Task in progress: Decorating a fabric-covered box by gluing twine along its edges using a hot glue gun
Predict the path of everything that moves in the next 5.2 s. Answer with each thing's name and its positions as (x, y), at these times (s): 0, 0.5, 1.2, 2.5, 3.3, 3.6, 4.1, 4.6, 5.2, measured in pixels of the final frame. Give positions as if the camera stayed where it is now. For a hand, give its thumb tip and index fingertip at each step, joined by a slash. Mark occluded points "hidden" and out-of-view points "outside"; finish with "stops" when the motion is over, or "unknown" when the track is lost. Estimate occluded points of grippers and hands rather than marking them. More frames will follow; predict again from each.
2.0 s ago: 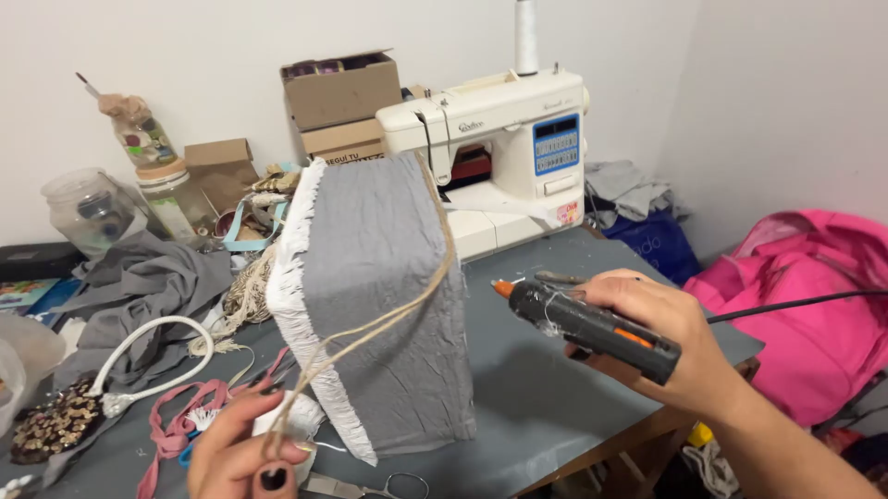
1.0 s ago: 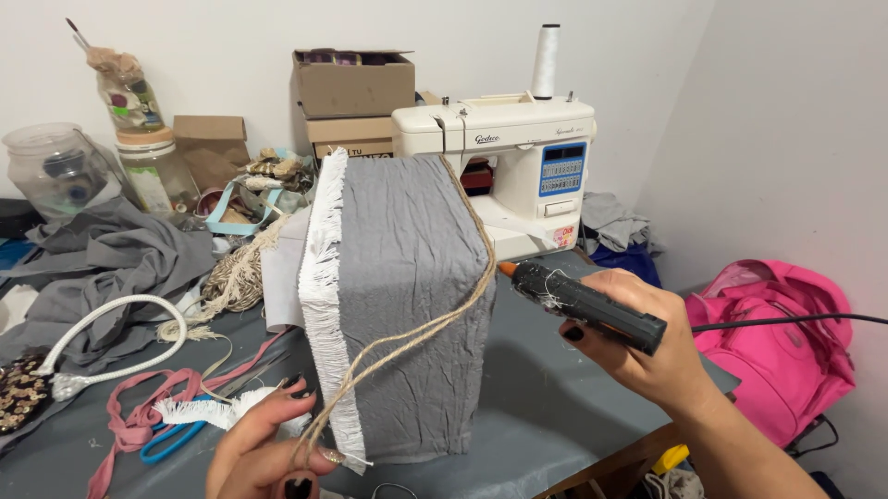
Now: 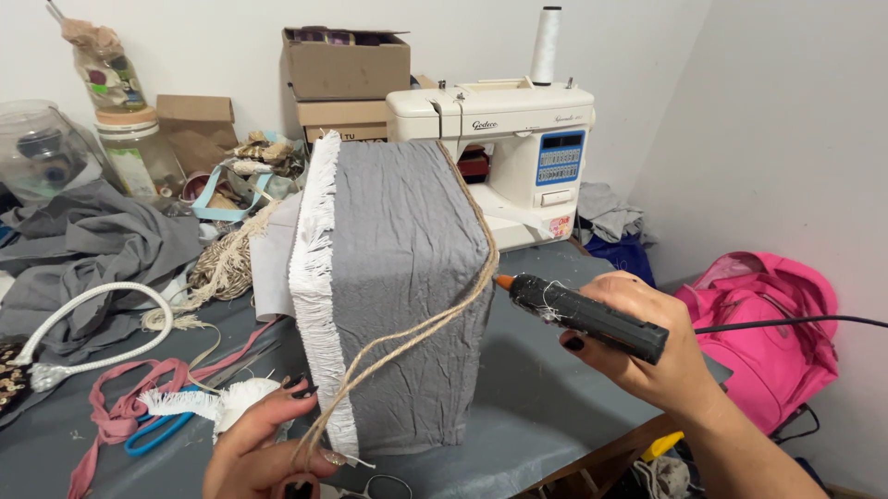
black hot glue gun: (587, 317) (587, 328) (578, 336) (562, 369) (563, 392) (562, 400) (557, 418) (545, 432) (534, 443)
doubled jute twine: (427, 327) (437, 329) (453, 337) (472, 353) (500, 349) (506, 346) (510, 350) (514, 344) (513, 341)
left hand: (295, 458)/(335, 466) (334, 493)/(326, 421) (365, 491)/(384, 481) outside outside outside outside outside outside/(459, 493)
right hand: (573, 333)/(568, 326) (572, 346)/(571, 333) (567, 353)/(565, 332) (560, 387)/(554, 363) (554, 397)/(560, 382) (556, 415)/(558, 389) (553, 430)/(559, 404) (537, 440)/(549, 419) (528, 429)/(542, 426)

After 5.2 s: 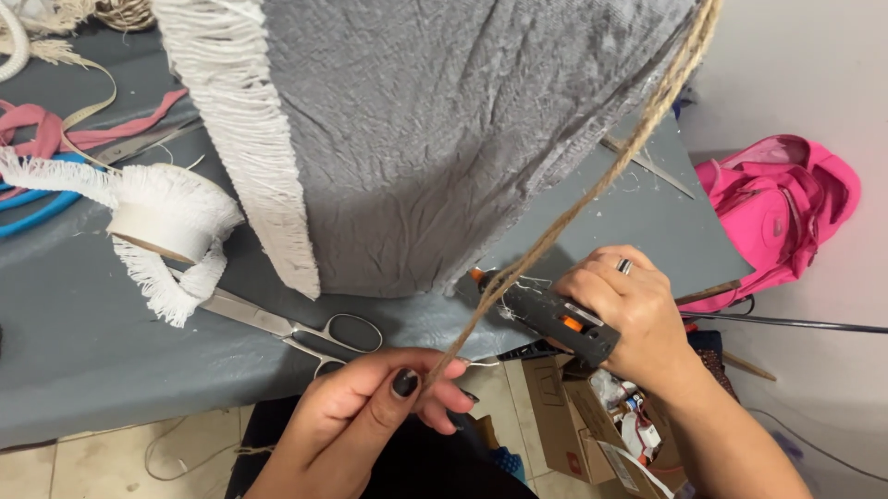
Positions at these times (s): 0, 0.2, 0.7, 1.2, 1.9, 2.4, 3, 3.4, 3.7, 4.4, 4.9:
black hot glue gun: (549, 316) (543, 323) (537, 332) (527, 341) (517, 344) (521, 364) (525, 338) (521, 338) stops
doubled jute twine: (590, 197) (596, 195) (596, 200) (596, 201) (602, 200) (613, 206) (621, 205) (618, 194) (623, 198) (635, 215) (628, 209)
left hand: (408, 377)/(460, 367) (408, 380)/(460, 369) (407, 382)/(456, 368) (394, 373)/(434, 355) (388, 368)/(432, 356) (382, 375)/(422, 358) (409, 373)/(426, 341) (415, 366)/(431, 332) (413, 366)/(432, 341) (414, 376)/(433, 349) (414, 376)/(438, 340)
right hand: (549, 301)/(563, 298) (560, 296)/(561, 306) (560, 296)/(553, 304) (567, 293)/(547, 308) (552, 291)/(544, 299) (547, 311)/(549, 321) (560, 288)/(545, 296) (545, 283)/(547, 298) (544, 285)/(548, 297) (559, 278)/(540, 286) (552, 293)/(529, 294)

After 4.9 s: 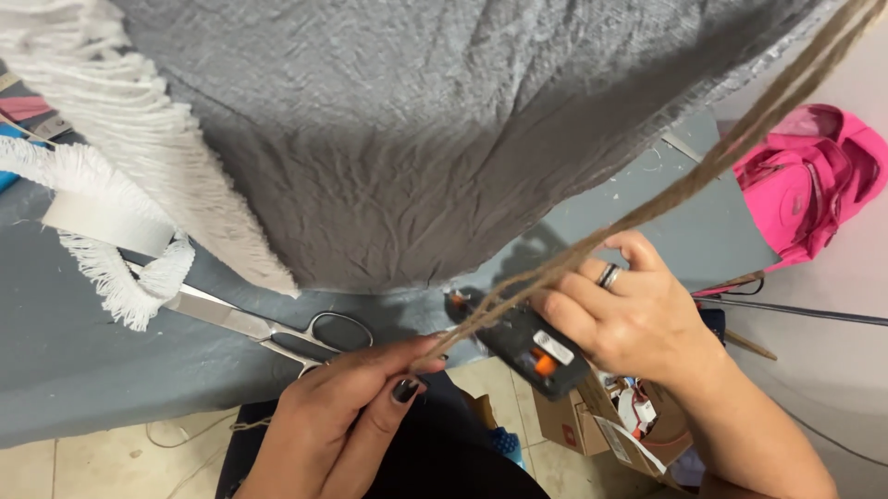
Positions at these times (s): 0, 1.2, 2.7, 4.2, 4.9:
black hot glue gun: (524, 341) (609, 240) stops
doubled jute twine: (666, 200) (577, 124) (580, 125) (583, 139) (582, 112)
left hand: (408, 389)/(436, 345) (469, 326)/(463, 312) (490, 318)/(493, 297) (451, 344)/(455, 346) (456, 304)/(439, 322)
right hand: (565, 289)/(539, 288) (562, 300)/(533, 283) (521, 387)/(535, 365) unknown

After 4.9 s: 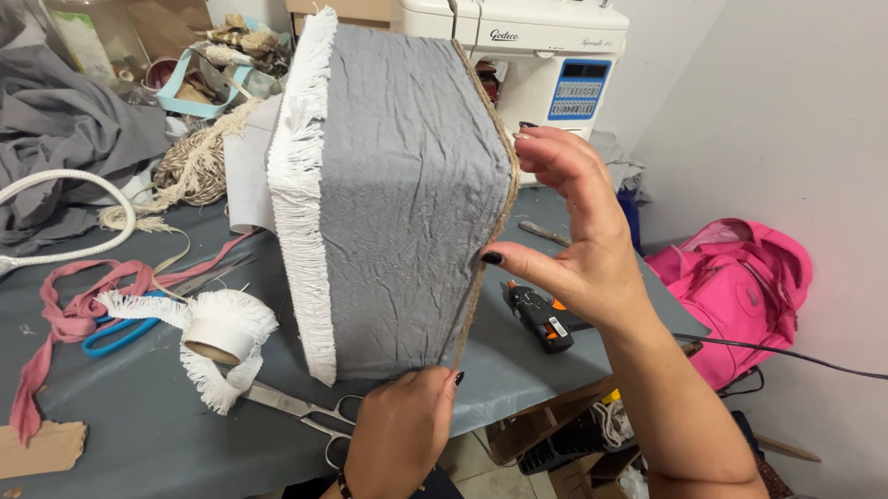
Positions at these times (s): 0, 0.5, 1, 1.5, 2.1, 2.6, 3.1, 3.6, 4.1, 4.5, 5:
doubled jute twine: (491, 243) (493, 242) (493, 242) (497, 250) (504, 258) (511, 254) (515, 252) (518, 252) (519, 255) (521, 260) (522, 264)
left hand: (452, 385)/(441, 400) (448, 381)/(436, 396) (451, 391)/(439, 400) (452, 388)/(435, 400) (456, 383)/(437, 398) (457, 387)/(437, 401) (457, 389)/(435, 402) (462, 408)/(439, 423) (447, 461)/(445, 464) (446, 467)/(445, 478) (451, 465)/(448, 477)
right hand: (488, 251)/(521, 148) (486, 264)/(553, 136) (480, 275)/(544, 153) (473, 299)/(529, 180) (474, 310)/(529, 196) (466, 321)/(514, 219) (462, 337)/(499, 241) (452, 350)/(482, 265) (445, 364)/(474, 276) (442, 367)/(479, 275) (440, 375)/(468, 283)

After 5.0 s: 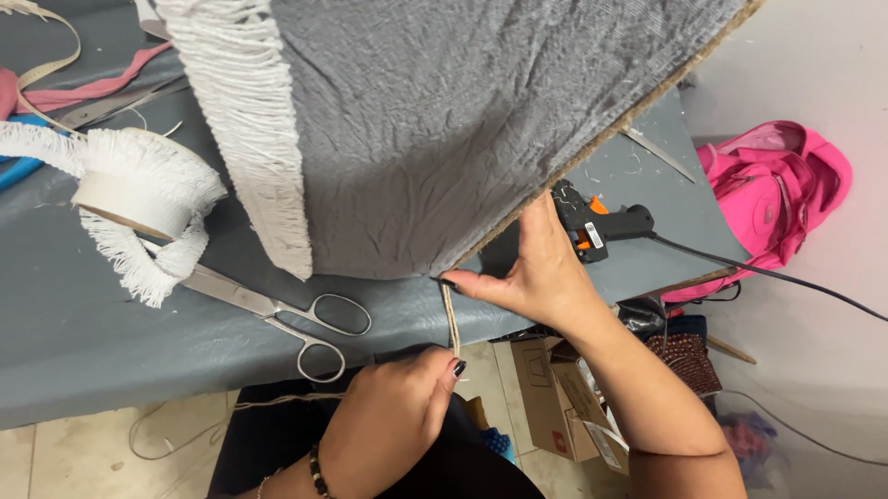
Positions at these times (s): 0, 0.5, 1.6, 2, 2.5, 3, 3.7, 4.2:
doubled jute twine: (586, 150) (587, 153) (576, 152) (574, 152) (581, 154) (581, 129) (545, 109) (553, 114)
left hand: (449, 376)/(444, 386) (448, 368)/(440, 375) (462, 354)/(451, 319) (461, 341)/(443, 293) (460, 338)/(444, 293) (459, 337)/(442, 285) stops
right hand: (448, 278)/(509, 168) (443, 281)/(486, 182) (444, 300)/(477, 184) (464, 289)/(496, 182) (450, 277)/(476, 190) (491, 302)/(535, 197) (505, 313)/(533, 225) (502, 329)/(539, 214)

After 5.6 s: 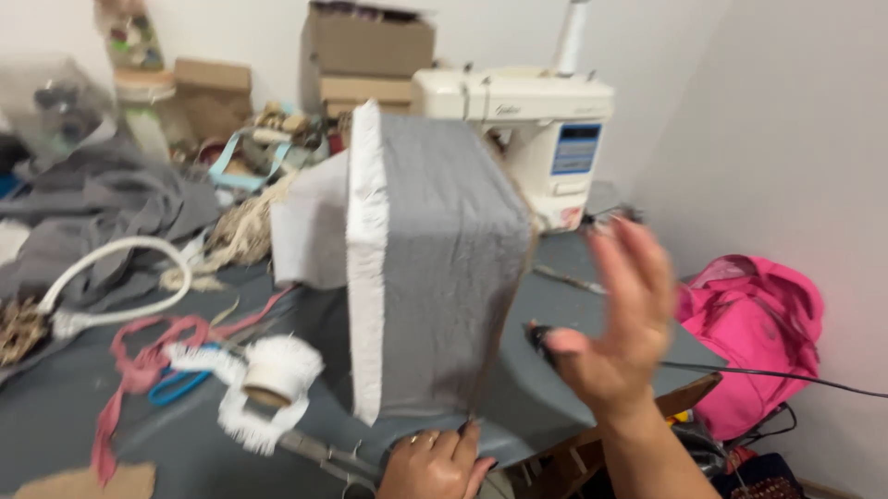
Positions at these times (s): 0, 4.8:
doubled jute twine: (520, 284) (491, 446)
right hand: (556, 343)/(602, 238) (549, 380)/(544, 396)

